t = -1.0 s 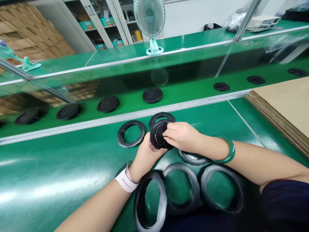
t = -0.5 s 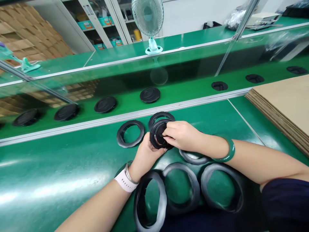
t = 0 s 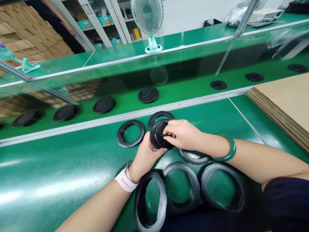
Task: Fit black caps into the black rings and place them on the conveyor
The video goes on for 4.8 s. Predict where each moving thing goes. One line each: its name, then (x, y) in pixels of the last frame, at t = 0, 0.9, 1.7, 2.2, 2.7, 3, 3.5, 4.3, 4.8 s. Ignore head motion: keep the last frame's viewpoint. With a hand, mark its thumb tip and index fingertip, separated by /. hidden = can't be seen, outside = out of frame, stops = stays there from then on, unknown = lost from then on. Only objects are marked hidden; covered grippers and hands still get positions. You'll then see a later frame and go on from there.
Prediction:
black plastic ring: (162, 134) (165, 135) (164, 129) (166, 132) (166, 134) (167, 136) (170, 135) (197, 94) (196, 95)
black round cap: (162, 133) (165, 135) (163, 129) (166, 132) (166, 133) (167, 135) (170, 134) (198, 93) (196, 93)
left hand: (168, 148)/(159, 135) (169, 148)/(158, 136) (167, 150)/(155, 130) (162, 142)/(159, 129) (161, 141)/(159, 130) (163, 143)/(160, 132) (163, 145)/(160, 135) (167, 145)/(165, 134) (168, 158)/(170, 141)
right hand: (166, 137)/(165, 136) (165, 138)/(161, 135) (166, 123)/(162, 117) (165, 127)/(166, 126) (163, 141)/(161, 129) (164, 143)/(161, 131) (166, 141)/(162, 131) (192, 96)/(193, 94) (190, 98)/(192, 94)

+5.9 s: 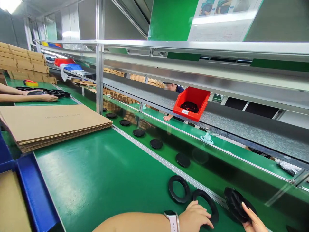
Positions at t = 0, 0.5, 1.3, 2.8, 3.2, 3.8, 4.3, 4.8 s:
black plastic ring: (239, 205) (238, 204) (217, 174) stops
black round cap: (239, 204) (239, 203) (217, 174) stops
black plastic ring: (205, 206) (204, 210) (210, 214) (207, 208) (203, 205) stops
black round cap: (269, 211) (269, 211) (269, 211) (232, 194) (230, 192) (227, 200) (229, 203) (225, 205)
left hand: outside/(214, 230) outside/(213, 227) (209, 210)/(207, 205) (212, 216)/(204, 205) (208, 228)/(202, 208) (207, 223)/(199, 202) stops
right hand: (242, 203)/(240, 200) (242, 202)/(239, 201) (225, 187)/(223, 179) (229, 192)/(228, 193) (229, 191)/(227, 194) (212, 206)/(208, 204) (212, 210)/(209, 211) (206, 210)/(205, 206)

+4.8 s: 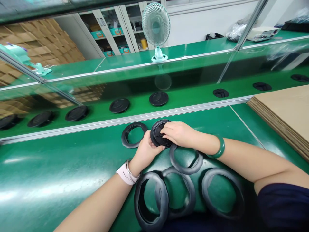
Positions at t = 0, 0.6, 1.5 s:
left hand: (166, 146)/(158, 134) (166, 145)/(157, 134) (160, 137)/(156, 132)
right hand: (163, 136)/(162, 134) (163, 128)/(160, 121) (162, 138)/(161, 127)

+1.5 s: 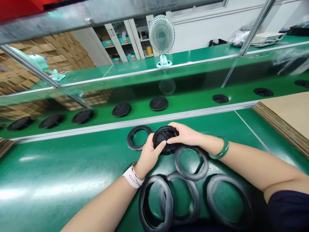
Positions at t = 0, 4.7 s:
black plastic ring: (166, 140) (172, 104)
black round cap: (166, 139) (172, 103)
black plastic ring: (140, 138) (159, 132)
black round cap: (221, 99) (156, 123)
left hand: (164, 140)/(161, 135) (161, 146)/(156, 136)
right hand: (167, 141)/(165, 131) (164, 120)/(166, 120)

